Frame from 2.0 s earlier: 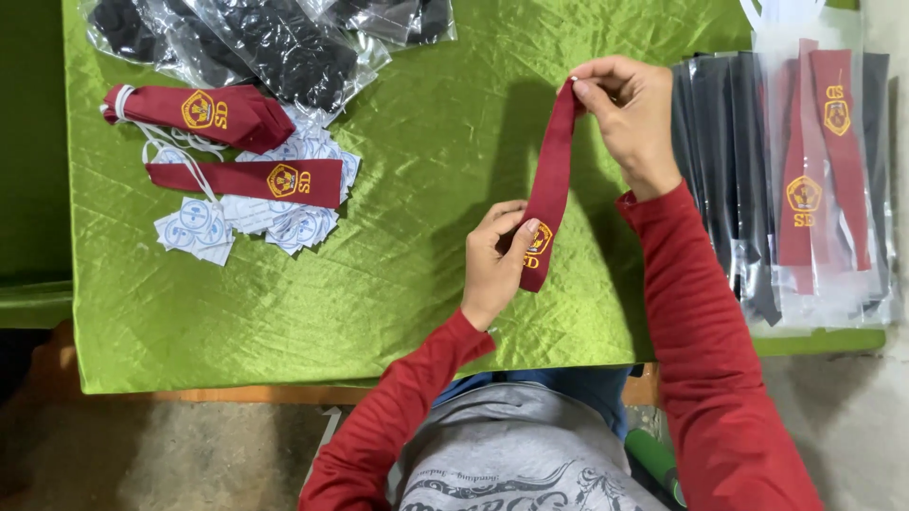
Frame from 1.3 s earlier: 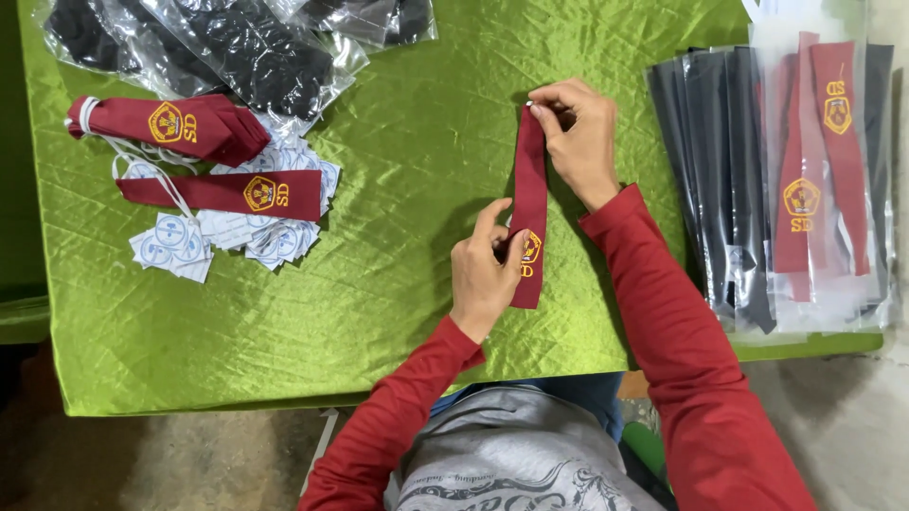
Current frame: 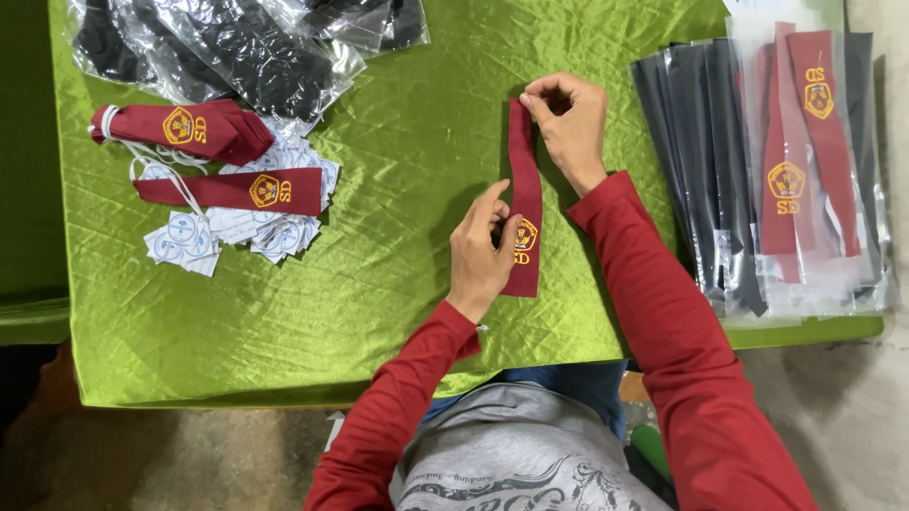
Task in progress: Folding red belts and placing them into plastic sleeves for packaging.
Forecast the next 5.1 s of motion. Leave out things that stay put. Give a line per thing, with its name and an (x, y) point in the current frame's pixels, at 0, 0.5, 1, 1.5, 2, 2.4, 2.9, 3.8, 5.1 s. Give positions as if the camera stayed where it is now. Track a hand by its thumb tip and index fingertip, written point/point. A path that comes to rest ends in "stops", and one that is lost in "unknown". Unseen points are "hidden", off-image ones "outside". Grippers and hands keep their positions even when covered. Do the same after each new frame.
left hand: (513, 217)/(503, 182) (511, 215)/(505, 189) (522, 232)/(522, 217) (518, 234)/(525, 216) (531, 244)/(530, 222) (529, 250)/(529, 230) (505, 147)/(508, 132) (422, 88)/(432, 84) (428, 91)/(437, 86)
right hand: (520, 95)/(524, 96) (518, 98)/(521, 101) (519, 97)/(521, 102) (506, 127)/(502, 120) (514, 110)/(516, 103) (512, 108)/(533, 109) (515, 108)/(537, 108) outside (555, 42)/(564, 14)

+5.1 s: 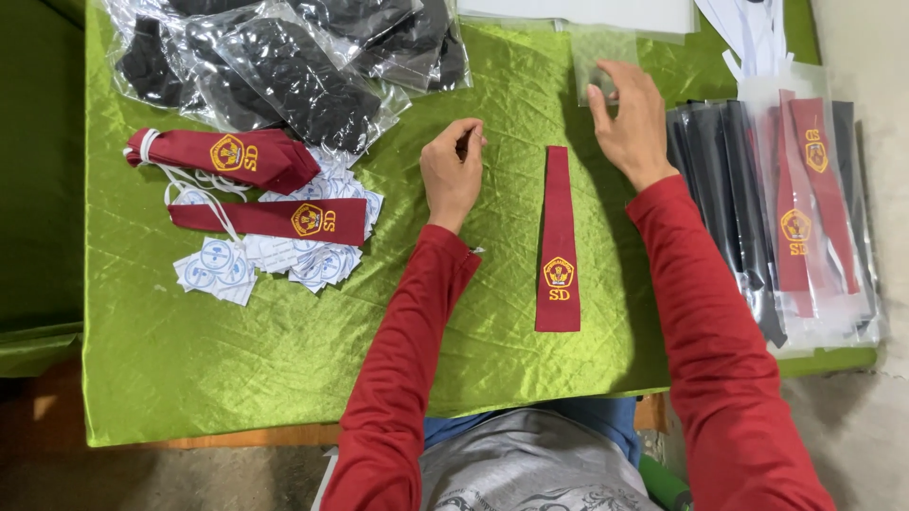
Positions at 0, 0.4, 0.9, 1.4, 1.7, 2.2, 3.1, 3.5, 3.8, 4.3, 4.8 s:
clear plastic sleeve: (605, 60) (574, 64) (575, 67) (550, 67) (551, 70) (551, 71) (557, 76) (555, 75) (557, 75) (559, 82) (564, 94)
left hand: (477, 130)/(484, 126) (478, 131)/(485, 125) (509, 114)/(513, 116) (542, 114)/(521, 85) (547, 115)/(526, 87) (533, 131)/(528, 99) (526, 133)/(527, 101) (528, 145)/(530, 109) (527, 156)/(528, 118) (527, 169)/(529, 133) (521, 197)/(527, 189)
right hand: (592, 92)/(599, 68) (600, 110)/(597, 99) (602, 106)/(601, 111) (567, 122)/(573, 109) (569, 119)/(578, 116) (574, 120)/(581, 123) (570, 122)/(599, 141) (571, 131)/(601, 154) (574, 144)/(600, 159) (574, 162)/(598, 173) (580, 197)/(596, 203)

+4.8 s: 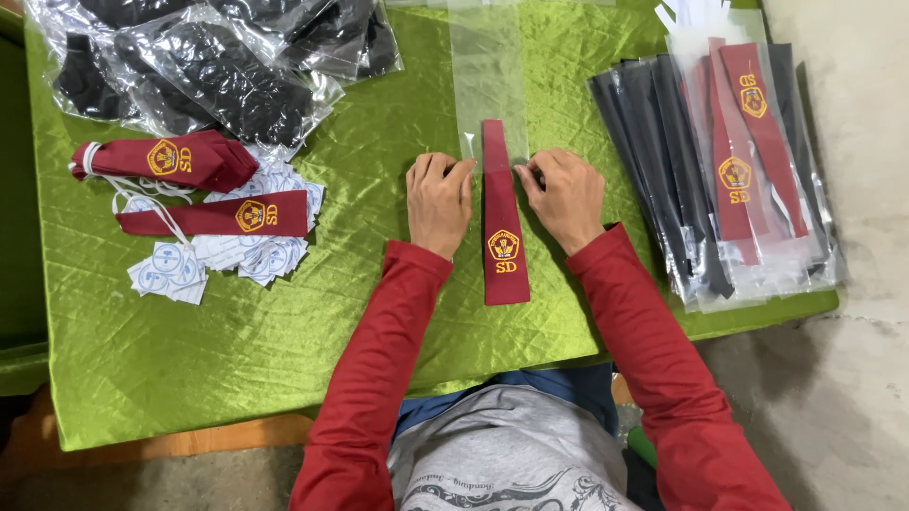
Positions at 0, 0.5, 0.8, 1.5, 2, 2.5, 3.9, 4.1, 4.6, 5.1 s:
red tie with yellow SD emblem: (500, 212) (500, 212) (497, 207) (484, 185) (484, 180) (479, 174) (465, 156) (458, 164) (534, 249) (501, 183)
clear plastic sleeve: (489, 68) (503, 81) (485, 86) (476, 136) (483, 161) (477, 161) (463, 161) (460, 169) (557, 257) (497, 153)
left hand: (463, 176)/(468, 168) (478, 238)/(486, 215) (527, 300)/(521, 277) (515, 275)/(502, 233) (511, 268)/(512, 252) (493, 267)/(499, 259) (493, 270)/(496, 261) (498, 274)/(503, 264) (527, 252)/(515, 185) (483, 172)/(487, 127)
right hand: (518, 170)/(534, 174) (519, 195)/(533, 198) (518, 188)/(533, 195) (518, 244)/(526, 247) (523, 271)/(528, 275) (507, 288)/(506, 277) (493, 287)/(502, 240) (505, 281)/(509, 247) (681, 232)/(670, 243) (572, 73)/(525, 63)

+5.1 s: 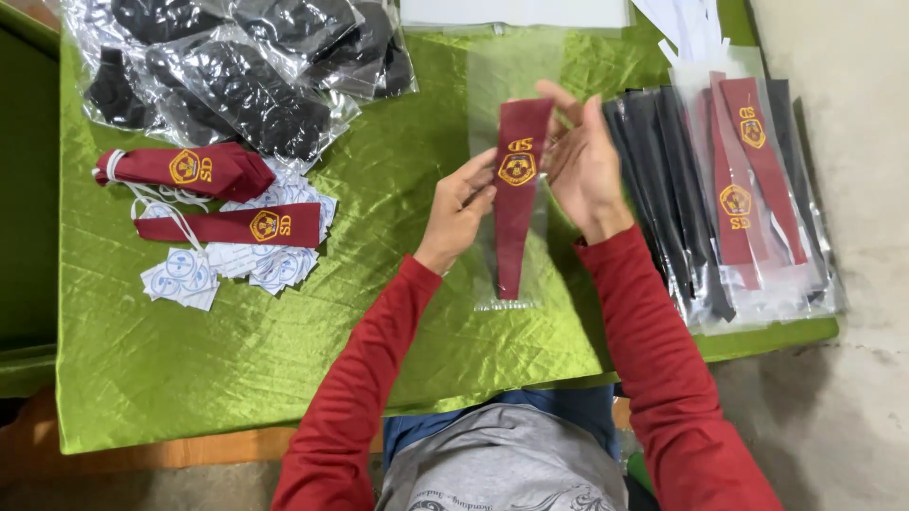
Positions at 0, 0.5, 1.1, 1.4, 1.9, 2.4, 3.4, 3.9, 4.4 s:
red tie with yellow SD emblem: (514, 199) (483, 194) (481, 196) (434, 158) (475, 189) (536, 223) (495, 187) (488, 178) (502, 169)
clear plastic sleeve: (513, 170) (477, 171) (473, 175) (419, 146) (458, 186) (519, 241) (499, 190) (490, 184) (502, 172)
left hand: (498, 188)/(503, 145) (454, 160)/(462, 129) (470, 175)/(453, 126) (408, 156)/(374, 118) (329, 161)/(425, 144) (389, 155)/(490, 154) (476, 185)/(472, 160) (465, 179)/(459, 150) (461, 175)/(443, 134)
right hand: (589, 98)/(543, 86) (504, 151)/(501, 149) (498, 156)/(498, 141) (485, 218)/(476, 148) (547, 137)/(558, 113) (604, 119)/(597, 118) (570, 122)/(523, 119) (514, 148)/(531, 113) (512, 164)/(515, 123)

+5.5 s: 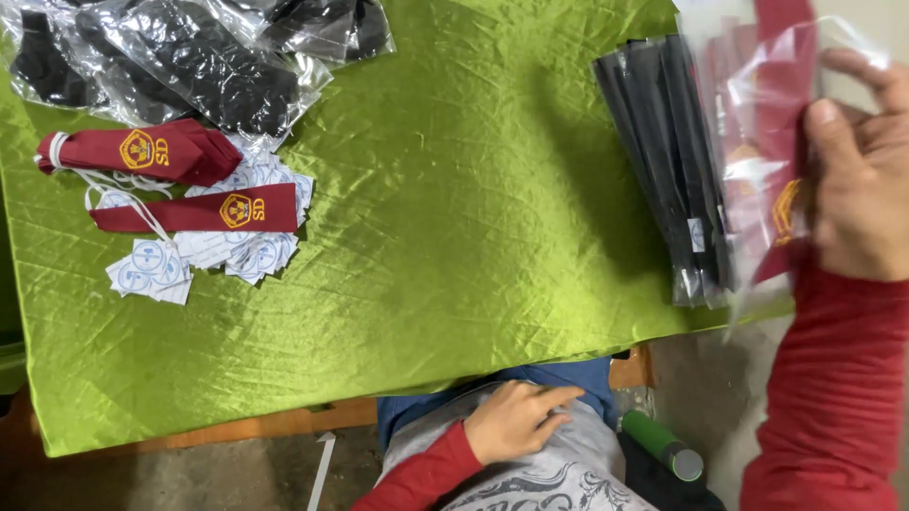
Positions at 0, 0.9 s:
clear plastic sleeve: (770, 153) (755, 141)
left hand: (565, 413)/(581, 388) (494, 375)/(493, 376)
right hand: (811, 98)/(826, 56) (686, 153)/(714, 99)

